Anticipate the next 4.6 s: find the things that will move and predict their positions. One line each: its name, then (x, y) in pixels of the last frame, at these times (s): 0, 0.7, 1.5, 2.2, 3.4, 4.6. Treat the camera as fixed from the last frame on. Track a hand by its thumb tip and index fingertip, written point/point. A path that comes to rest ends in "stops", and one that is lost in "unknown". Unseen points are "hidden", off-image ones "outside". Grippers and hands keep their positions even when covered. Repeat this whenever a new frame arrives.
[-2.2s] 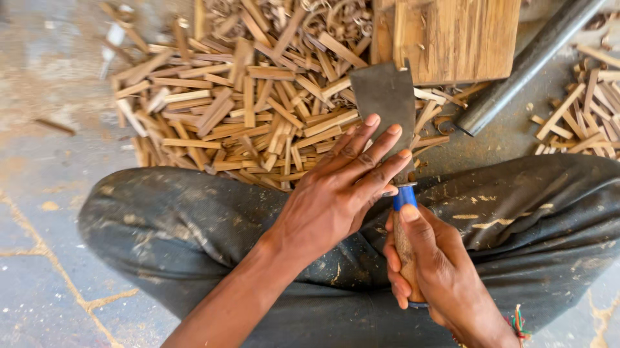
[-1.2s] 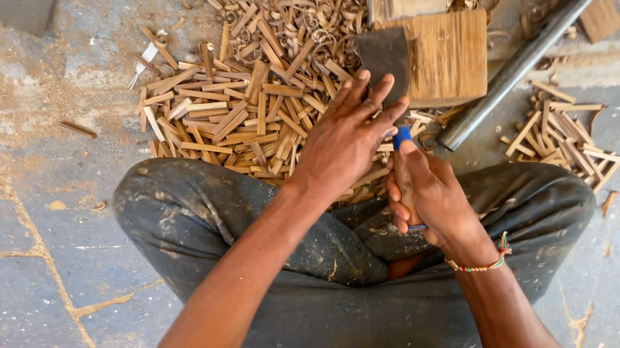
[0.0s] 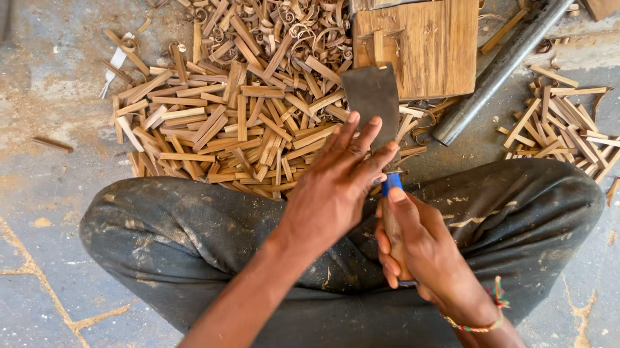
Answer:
wide metal scraper with wooden handle and blue collar: (387, 166) (390, 146) (514, 145) (470, 162) (386, 174) (383, 163)
thin wooden strip: (379, 50) (379, 50) (379, 50) (374, 49) (373, 28) (373, 28)
left hand: (371, 178)/(397, 151) (371, 153)/(394, 132) (381, 102)/(375, 65) (376, 77)/(365, 77) (346, 79)/(349, 52) (339, 83)/(350, 53)
right hand: (398, 190)/(380, 217) (406, 174)/(386, 197) (532, 177)/(478, 193) (480, 192)/(442, 204) (404, 196)/(379, 222) (399, 184)/(373, 212)

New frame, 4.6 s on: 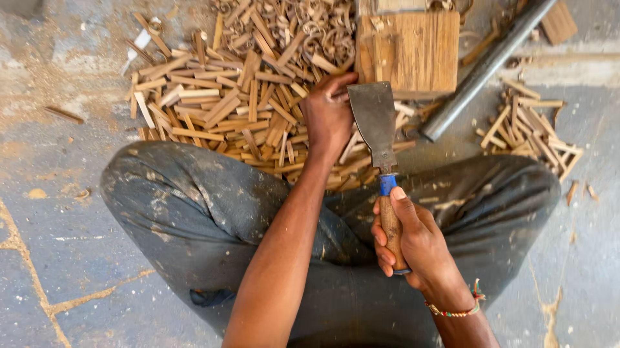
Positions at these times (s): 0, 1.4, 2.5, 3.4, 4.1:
wide metal scraper with wooden handle and blue collar: (386, 169) (383, 146) (384, 117) (573, 197) (569, 192)
left hand: (342, 104)/(354, 78) (357, 97)/(354, 77) (369, 93)/(358, 76) (375, 82)/(367, 86) (385, 86)/(370, 69)
right hand: (400, 187)/(375, 213) (401, 162)/(376, 191) (400, 131)/(379, 161) (584, 229)/(531, 239) (583, 220)/(531, 234)

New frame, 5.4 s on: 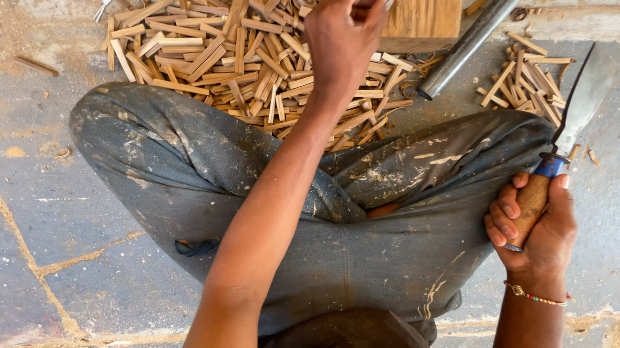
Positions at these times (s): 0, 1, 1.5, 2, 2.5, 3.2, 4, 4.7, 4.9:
wide metal scraper with wooden handle and blue collar: (560, 150) (562, 146) (558, 147) (443, 132) (391, 125) (426, 134) (384, 124) (378, 89) (378, 101)
left hand: (380, 1)/outside (384, 5)/(383, 3) (364, 44)/(362, 30) (365, 45)/(361, 26) (367, 44)/(357, 26) (377, 53)/(382, 29) (356, 50)/(349, 23) (358, 53)/(350, 29) (355, 49)/(348, 23)
right hand: (572, 179)/(524, 187) (578, 171)/(529, 189) (566, 178)/(521, 191) (456, 157)/(421, 173) (411, 146)/(379, 170) (443, 155)/(411, 175) (403, 139)/(375, 167) (394, 101)/(374, 137) (389, 112)/(368, 148)

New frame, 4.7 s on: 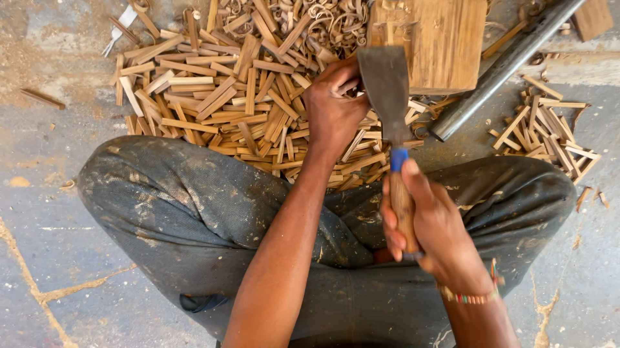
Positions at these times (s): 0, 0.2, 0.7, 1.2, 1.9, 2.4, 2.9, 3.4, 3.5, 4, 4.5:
wide metal scraper with wooden handle and blue collar: (397, 144) (397, 159) (395, 157) (395, 123) (396, 151) (400, 138) (393, 131) (406, 101) (467, 118) (581, 211) (573, 204)
left hand: (374, 89)/(367, 64) (370, 84)/(365, 58) (371, 89)/(367, 63) (375, 90)/(367, 65) (354, 95)/(362, 65) (364, 93)/(371, 64) (368, 85)/(370, 68) (382, 69)/(370, 39) (392, 64)/(373, 27) (386, 63)/(380, 63) (388, 65)/(376, 69)
right hand: (414, 162)/(388, 192) (409, 176)/(383, 205) (411, 175)/(383, 203) (411, 137)/(385, 168) (415, 166)/(386, 196) (417, 153)/(388, 181) (410, 146)/(386, 175) (426, 117)/(392, 146) (486, 148)/(434, 163) (580, 238)/(525, 239) (579, 232)/(524, 232)

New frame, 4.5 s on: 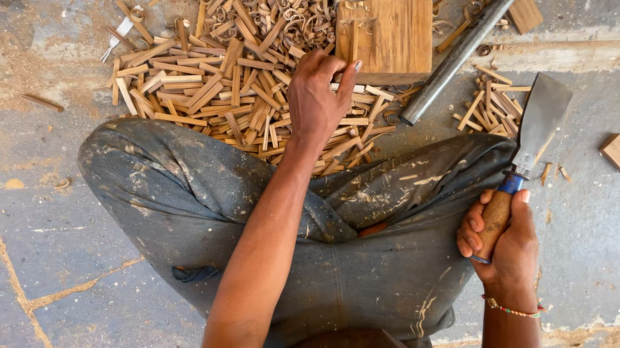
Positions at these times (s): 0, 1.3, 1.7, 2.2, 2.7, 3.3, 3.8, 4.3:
wide metal scraper with wooden handle and blue collar: (519, 168) (383, 155) (367, 139) (353, 93) (368, 115) (472, 109) (492, 157) (395, 160)
left hand: (354, 67)/(344, 72) (356, 80)/(338, 54) (350, 76)/(337, 57) (353, 72)/(338, 58) (354, 73)/(334, 57) (354, 65)/(353, 50) (352, 76)/(355, 68) (352, 79)/(335, 49)
right hand: (529, 192)/(486, 199) (400, 175)/(373, 195) (383, 152)/(360, 179) (365, 109)/(350, 137) (380, 123)/(362, 154) (487, 133)/(443, 156) (498, 180)/(457, 188) (409, 181)/(383, 192)

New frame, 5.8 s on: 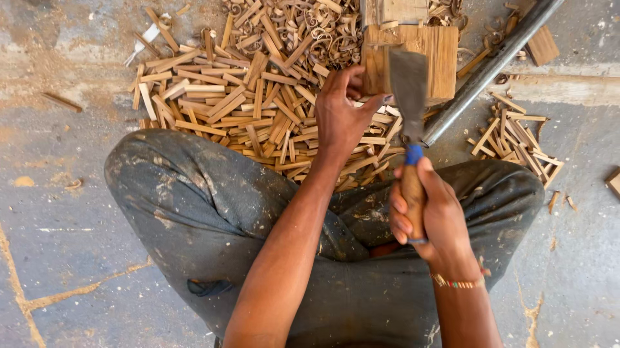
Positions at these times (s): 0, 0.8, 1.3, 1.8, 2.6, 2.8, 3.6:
wide metal scraper with wooden handle and blue collar: (413, 141) (507, 245) (499, 253) (518, 252) (517, 250) stops
thin wooden strip: (387, 68) (376, 68) (381, 71) (518, 128) hidden hidden hidden
left hand: (380, 98)/(363, 73) (371, 96)/(373, 88) (372, 94)/(372, 90) (499, 131)/(501, 120) (318, 116)/(332, 115) (329, 113)/(342, 103) (328, 111)/(330, 121)
right hand: (427, 162)/(399, 176) (504, 272)/(482, 271) (497, 275)/(476, 277) (509, 276)/(485, 273) (485, 262)/(481, 283) stops

